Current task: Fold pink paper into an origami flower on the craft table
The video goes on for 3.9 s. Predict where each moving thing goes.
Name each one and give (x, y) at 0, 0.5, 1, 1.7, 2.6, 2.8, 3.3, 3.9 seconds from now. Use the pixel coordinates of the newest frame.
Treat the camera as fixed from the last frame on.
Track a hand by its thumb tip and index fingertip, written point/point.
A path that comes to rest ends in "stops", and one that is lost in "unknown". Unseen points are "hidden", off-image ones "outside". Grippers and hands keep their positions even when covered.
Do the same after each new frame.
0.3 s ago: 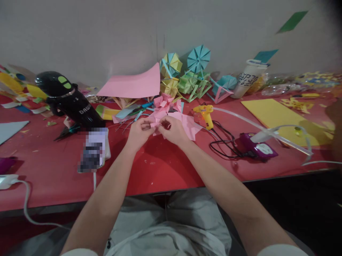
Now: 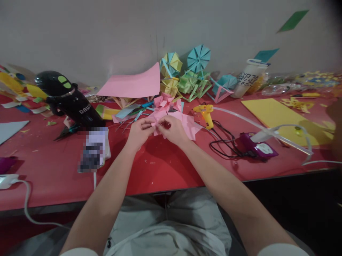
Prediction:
left hand: (157, 128)/(155, 123) (155, 125)/(152, 123) (149, 123)/(147, 118) (150, 120)/(145, 118) (149, 118)/(146, 114) (147, 118)/(145, 114) (147, 117)/(145, 113) (151, 120)/(148, 117)
right hand: (158, 125)/(158, 126) (156, 126)/(154, 126) (156, 127)/(150, 127) (150, 129)/(147, 127) (159, 119)/(164, 124) (160, 118)/(162, 123) (161, 116)/(162, 120) (163, 114)/(166, 120)

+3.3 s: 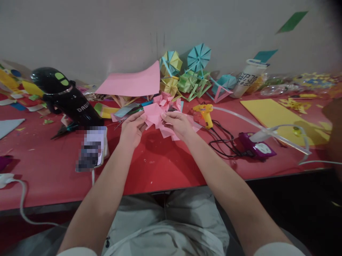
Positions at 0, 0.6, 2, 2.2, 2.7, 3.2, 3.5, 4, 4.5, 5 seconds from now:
partly folded pink origami paper: (153, 115) (156, 115) (158, 125) (159, 126) (159, 127) (158, 125) (157, 125) (156, 123) (160, 128) (161, 130)
left hand: (147, 116)/(145, 112) (150, 119)/(147, 115) (156, 127)/(153, 119) (157, 126)/(154, 119) (159, 127)/(154, 121) (155, 125)/(151, 119) (154, 124)/(151, 119) (151, 123)/(148, 118) (158, 128)/(154, 121) (160, 130)/(157, 124)
right hand: (160, 115)/(161, 119) (163, 113)/(165, 119) (157, 124)/(166, 126) (156, 123)/(170, 127) (155, 126)/(159, 124) (156, 122)/(159, 122) (156, 120)/(158, 122) (159, 120)/(160, 120) (157, 122)/(165, 127) (157, 122)/(159, 124)

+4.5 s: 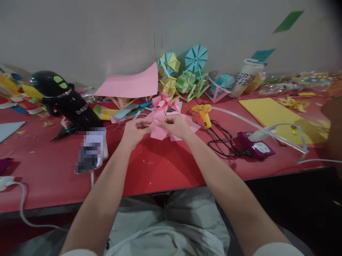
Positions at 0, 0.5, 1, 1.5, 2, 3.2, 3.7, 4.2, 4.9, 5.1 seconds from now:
partly folded pink origami paper: (158, 129) (160, 131) (157, 131) (155, 128) (153, 127) stops
left hand: (156, 129)/(153, 122) (158, 131)/(155, 125) (155, 129)/(153, 122) (157, 126)/(153, 122) (155, 123)/(151, 121) (148, 120)/(144, 116) (154, 124)/(150, 121) (151, 124)/(146, 119) (149, 124)/(143, 121) (152, 126)/(147, 121)
right hand: (155, 124)/(163, 128) (155, 123)/(157, 125) (155, 122)/(156, 121) (155, 122)/(159, 121) (153, 125)/(160, 126) (151, 124)/(159, 126) (153, 123)/(152, 116) (153, 125)/(148, 121) (152, 125)/(151, 124) (154, 125)/(151, 121)

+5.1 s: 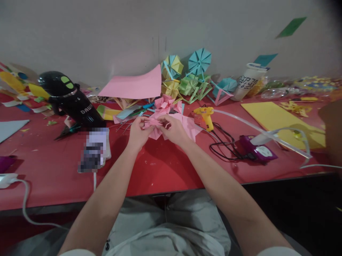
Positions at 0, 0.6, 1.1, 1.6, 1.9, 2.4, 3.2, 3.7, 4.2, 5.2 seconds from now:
partly folded pink origami paper: (154, 127) (154, 127) (155, 126) (156, 127) (157, 128) (157, 129) (158, 126) (158, 130) stops
left hand: (155, 126)/(150, 121) (151, 121)/(152, 122) (155, 124)/(150, 120) (156, 127)/(150, 118) (156, 129)/(153, 120) (158, 127)/(154, 125) (154, 132)/(158, 130) (156, 140)/(158, 139) (154, 136)/(159, 136) (155, 137)/(158, 138)
right hand: (157, 126)/(154, 122) (160, 126)/(152, 126) (157, 123)/(160, 124) (155, 128)/(162, 126) (157, 129)/(162, 127) (157, 130)/(163, 128) (162, 130)/(159, 131) (162, 139)/(161, 139) (162, 136)/(160, 136) (160, 140)/(158, 141)

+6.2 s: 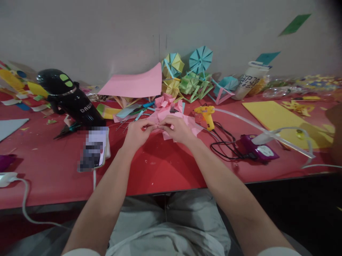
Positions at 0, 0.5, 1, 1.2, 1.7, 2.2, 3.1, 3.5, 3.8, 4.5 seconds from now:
partly folded pink origami paper: (157, 124) (157, 126) (157, 123) (160, 123) (160, 127) (160, 127) (162, 133) (162, 133) (164, 136) (164, 125)
left hand: (156, 126)/(157, 127) (152, 127)/(155, 129) (155, 123)/(156, 123) (162, 127)/(160, 126) (158, 129)/(156, 128) (157, 123)/(153, 123) (159, 132)/(158, 136) (158, 133)/(156, 137) (158, 137)/(158, 140) (160, 127)/(158, 123)
right hand: (159, 126)/(158, 129) (160, 126)/(157, 130) (156, 121)/(163, 130) (160, 118)/(166, 128) (160, 123)/(164, 131) (167, 125)/(167, 129) (161, 128)/(160, 132) (159, 127)/(161, 132) (158, 131)/(165, 136) (165, 118)/(167, 123)

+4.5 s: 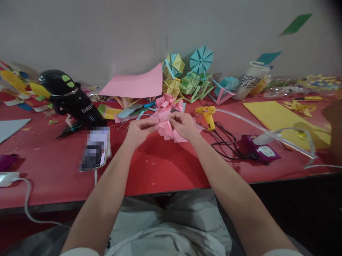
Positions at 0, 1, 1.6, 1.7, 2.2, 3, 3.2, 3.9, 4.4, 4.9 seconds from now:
partly folded pink origami paper: (165, 125) (159, 124) (159, 125) (159, 125) (157, 124) stops
left hand: (161, 127)/(159, 124) (155, 124)/(155, 122) (158, 126)/(157, 127) (159, 126)/(157, 124) (157, 126)/(156, 122) (157, 124)/(152, 121) (155, 124)/(153, 116) (155, 125)/(155, 118) (155, 125)/(156, 118) (154, 122)/(155, 120)
right hand: (166, 118)/(167, 123) (161, 125)/(164, 125) (159, 125)/(164, 125) (160, 126)/(163, 121) (160, 125)/(158, 122) (160, 123)/(163, 120) (160, 124)/(164, 121) (159, 125)/(165, 123) (159, 123)/(162, 127) (160, 120)/(160, 122)

